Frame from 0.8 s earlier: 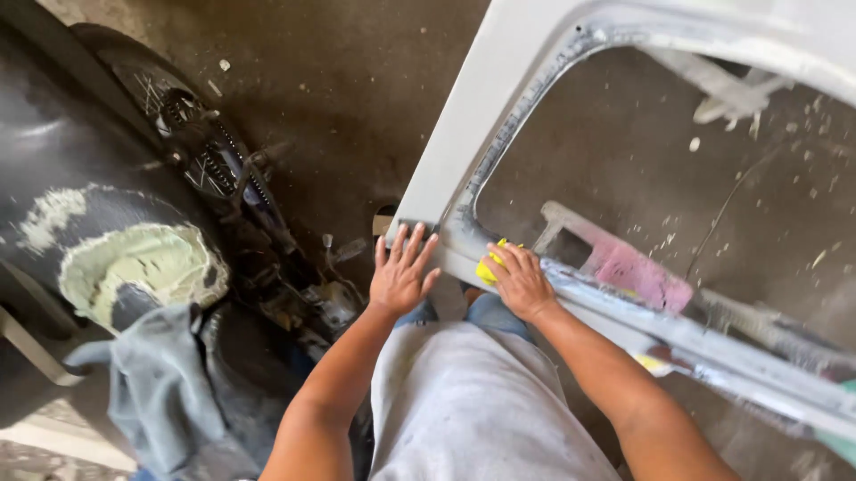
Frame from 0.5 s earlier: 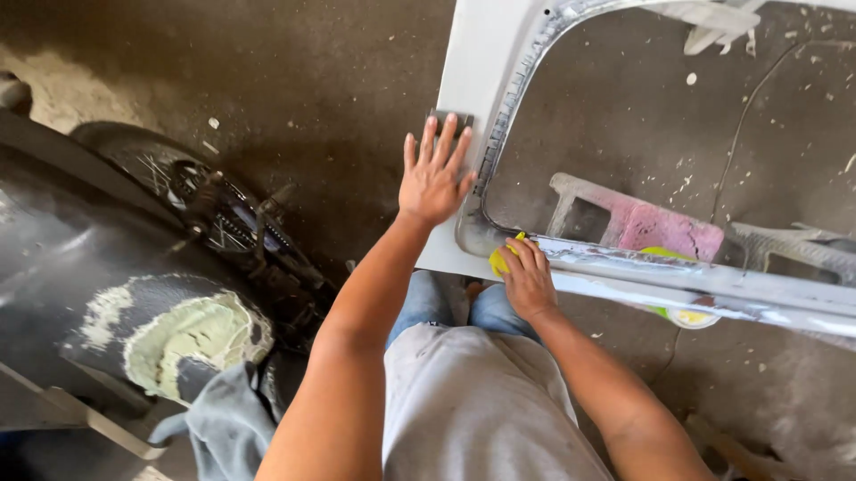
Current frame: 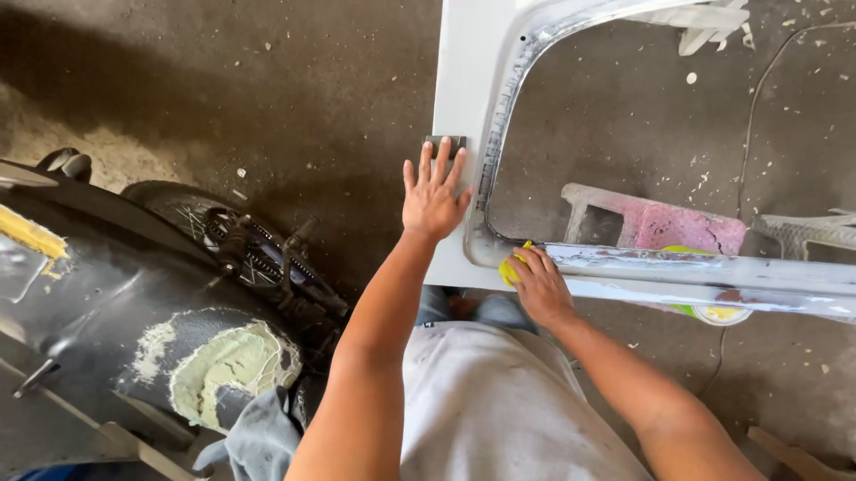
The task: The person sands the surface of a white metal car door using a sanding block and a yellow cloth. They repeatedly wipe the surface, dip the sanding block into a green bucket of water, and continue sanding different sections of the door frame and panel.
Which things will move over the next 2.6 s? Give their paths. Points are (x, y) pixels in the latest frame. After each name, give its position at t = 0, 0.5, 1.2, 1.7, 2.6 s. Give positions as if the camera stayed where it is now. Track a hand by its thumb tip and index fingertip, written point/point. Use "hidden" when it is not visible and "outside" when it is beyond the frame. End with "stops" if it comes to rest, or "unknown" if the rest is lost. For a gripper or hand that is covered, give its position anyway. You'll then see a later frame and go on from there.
dark sanding block: (445, 147) (465, 126) (478, 99) (477, 75) (483, 36)
yellow cloth: (514, 267) (514, 267) (483, 262) (474, 246) (478, 175)
left hand: (474, 196)/(464, 155) (479, 173)/(481, 129) (465, 154)/(489, 118) (469, 131)/(491, 93) (444, 79)/(482, 62)
right hand: (518, 283)/(511, 259) (518, 282)/(513, 256) (475, 261)/(498, 256) (462, 245)/(486, 242) (462, 167)/(491, 181)

